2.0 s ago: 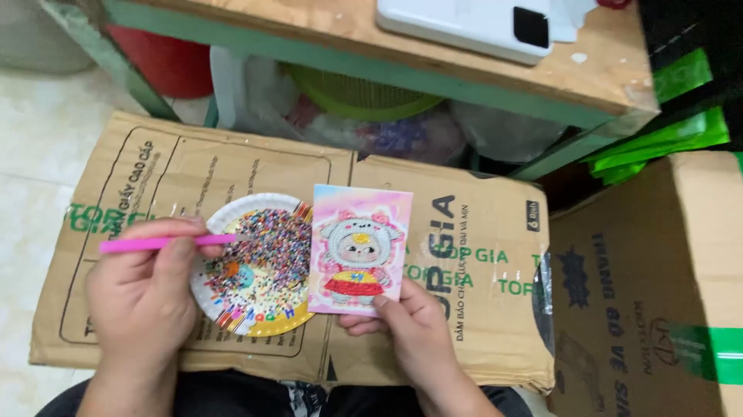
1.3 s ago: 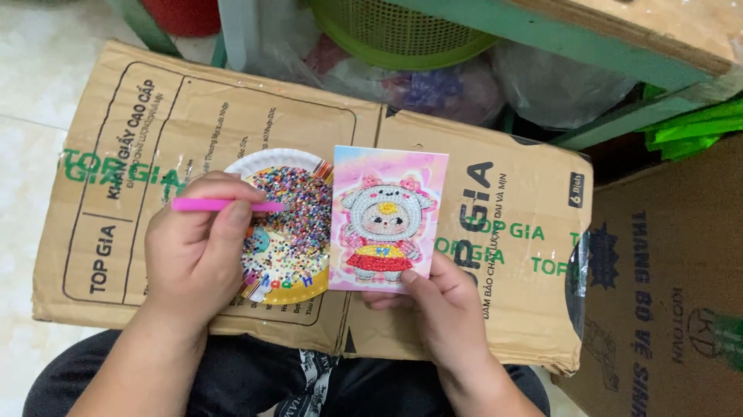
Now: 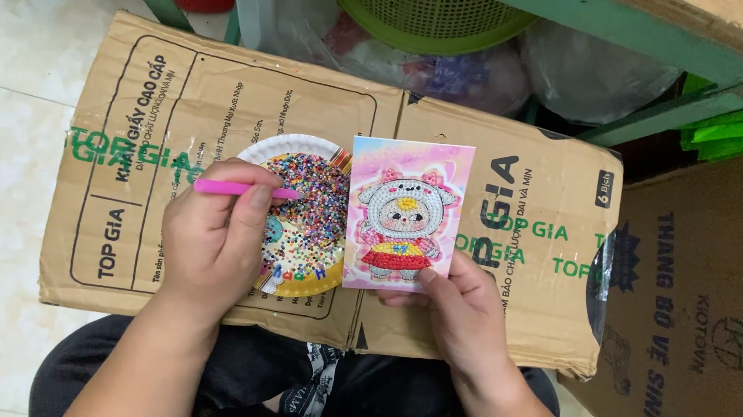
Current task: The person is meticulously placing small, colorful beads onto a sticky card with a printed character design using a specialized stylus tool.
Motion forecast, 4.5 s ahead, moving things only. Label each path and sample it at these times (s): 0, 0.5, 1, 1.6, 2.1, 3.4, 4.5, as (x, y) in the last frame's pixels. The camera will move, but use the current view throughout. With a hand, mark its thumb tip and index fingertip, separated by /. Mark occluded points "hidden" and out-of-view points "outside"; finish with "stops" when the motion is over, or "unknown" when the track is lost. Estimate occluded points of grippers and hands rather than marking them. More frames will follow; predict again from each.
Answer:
pink stylus pen: (247, 190) (249, 189) (251, 190) (249, 188) (234, 185) (211, 174) (188, 173)
pink cartoon character card: (407, 215) (408, 216) (407, 216) (415, 211) (425, 208) stops
left hand: (262, 186)/(274, 183) (261, 184)/(276, 182) (264, 186)/(279, 182) (259, 183)/(278, 178) (247, 177)/(255, 189) (224, 169)/(230, 185) (201, 164)/(209, 186)
right hand: (422, 271)/(406, 257) (421, 273)/(406, 259) (422, 270)/(405, 253) (428, 269)/(412, 255) (434, 266)/(419, 252) (435, 270)/(424, 254) (438, 272)/(425, 258)

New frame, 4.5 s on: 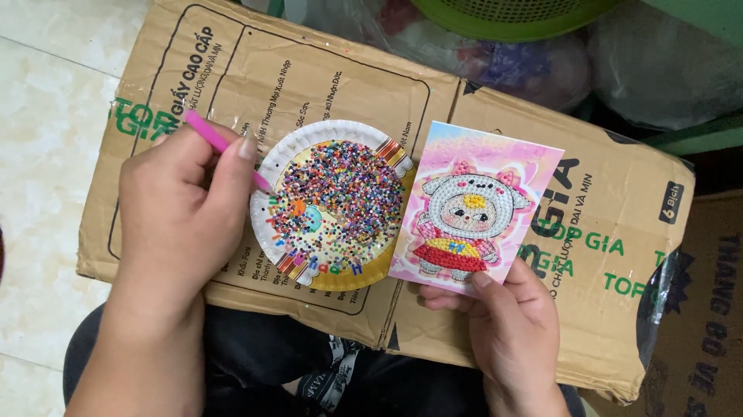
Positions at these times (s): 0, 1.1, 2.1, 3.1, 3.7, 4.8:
pink stylus pen: (230, 153) (247, 154) (257, 152) (242, 145) (262, 150) (400, 308)
pink cartoon character card: (475, 210) (474, 211) (474, 210) (472, 212) (471, 212) (454, 215)
left hand: (243, 145)/(250, 168) (269, 150)/(279, 156) (275, 145)/(282, 157) (261, 142)/(266, 148) (283, 145)/(285, 151) (425, 313)/(436, 292)
right hand: (478, 277)/(465, 260) (476, 279)/(463, 259) (477, 279)/(463, 262) (473, 279)/(461, 262) (474, 280)/(459, 262) (462, 274)/(445, 254)

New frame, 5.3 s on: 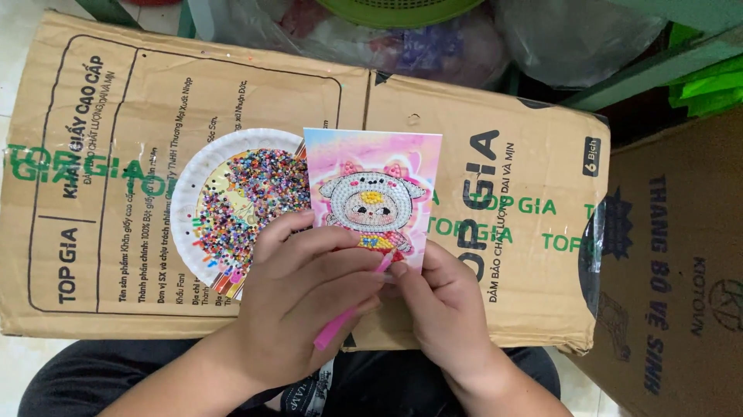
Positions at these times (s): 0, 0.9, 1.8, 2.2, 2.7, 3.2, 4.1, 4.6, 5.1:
pink stylus pen: (354, 301) (138, 214) (173, 166) (153, 175) (346, 303) (347, 292) (151, 262) (159, 172) (168, 170)
pink cartoon character card: (371, 208) (383, 205) (394, 202) (391, 202) (369, 209) (369, 205) (372, 208) (386, 207) (388, 206)
left hand: (368, 296)/(382, 281) (175, 199)/(192, 194) (191, 162)/(198, 167) (175, 165)/(200, 175) (365, 296)/(376, 285) (365, 284)/(371, 277) (187, 246)/(202, 242) (177, 165)/(182, 175) (186, 164)/(186, 175)

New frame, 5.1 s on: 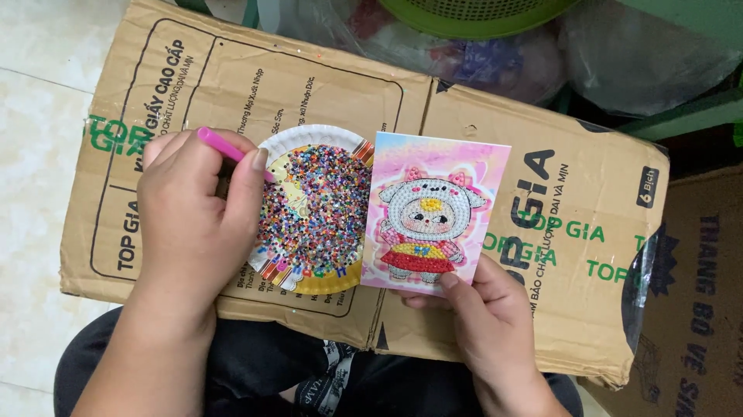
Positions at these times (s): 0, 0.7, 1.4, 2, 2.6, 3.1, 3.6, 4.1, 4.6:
pink stylus pen: (237, 156) (239, 157) (249, 166) (386, 300) (394, 297) (396, 296) (393, 293) (394, 291) (151, 133)
pink cartoon character card: (434, 214) (433, 214) (432, 214) (415, 217) (410, 216) (409, 216) (407, 216) (411, 216) (422, 216)
left hand: (255, 152)/(252, 163) (258, 155)/(254, 168) (267, 161)/(266, 176) (403, 296)/(417, 290) (411, 290)/(423, 289) (411, 289)/(425, 291) (410, 286)/(422, 288) (412, 286)/(422, 287) (183, 130)/(176, 117)
right hand: (445, 274)/(428, 260) (444, 273)/(427, 253) (443, 273)/(427, 258) (439, 272)/(419, 259) (437, 273)/(416, 253) (436, 273)/(413, 252) (433, 272)/(412, 257) (434, 273)/(411, 259) (439, 270)/(420, 253)

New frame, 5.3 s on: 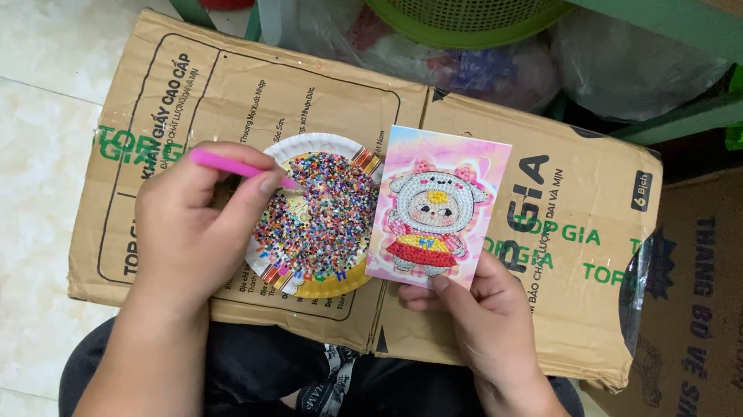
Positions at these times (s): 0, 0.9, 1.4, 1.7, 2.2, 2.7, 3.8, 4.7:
pink stylus pen: (244, 170) (278, 188) (294, 190) (360, 233) (285, 204) (313, 206) (319, 194) (294, 180)
pink cartoon character card: (438, 210) (449, 205) (451, 204) (455, 203) stops
left hand: (272, 173)/(272, 170) (311, 191)/(302, 190) (314, 194)/(318, 208) (368, 249)/(362, 231) (305, 203)/(312, 212) (337, 206)/(333, 203) (319, 195)/(339, 198) (306, 190)/(320, 203)
right hand: (435, 276)/(431, 257) (451, 268)/(442, 254) (453, 269)/(445, 255) (457, 269)/(453, 248) stops

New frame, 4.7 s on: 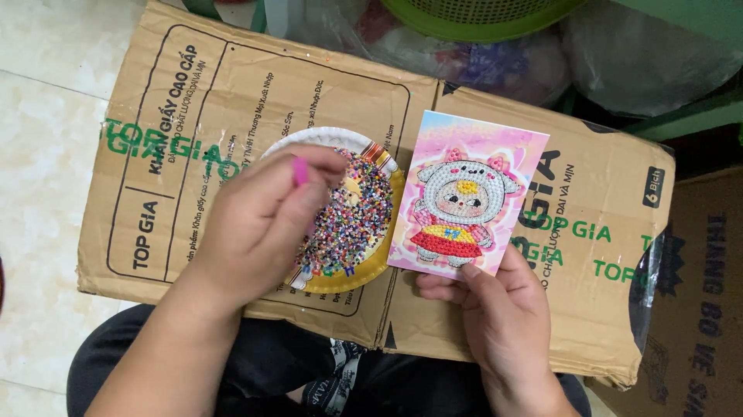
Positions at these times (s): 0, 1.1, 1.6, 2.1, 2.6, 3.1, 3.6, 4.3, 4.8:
pink stylus pen: (303, 174) (317, 175) (309, 188) (414, 280) (414, 274) (402, 266) (307, 163) (307, 165) (295, 163)
pink cartoon character card: (467, 197) (466, 198) (450, 201) (423, 204) (420, 203) (417, 205) (447, 200) stops
left hand: (315, 184)/(329, 198) (330, 172)/(336, 163) (326, 188)/(329, 181) (429, 285)/(439, 271) (426, 280)/(436, 269) (415, 268)/(424, 255) (320, 161)/(323, 153) (323, 162)/(320, 162) (306, 158)/(310, 170)
right hand: (467, 266)/(460, 242) (467, 266)/(460, 248) (460, 265)/(447, 251) (445, 268)/(428, 253) (444, 268)/(424, 252) (442, 268)/(422, 258) (460, 261)/(445, 252) stops

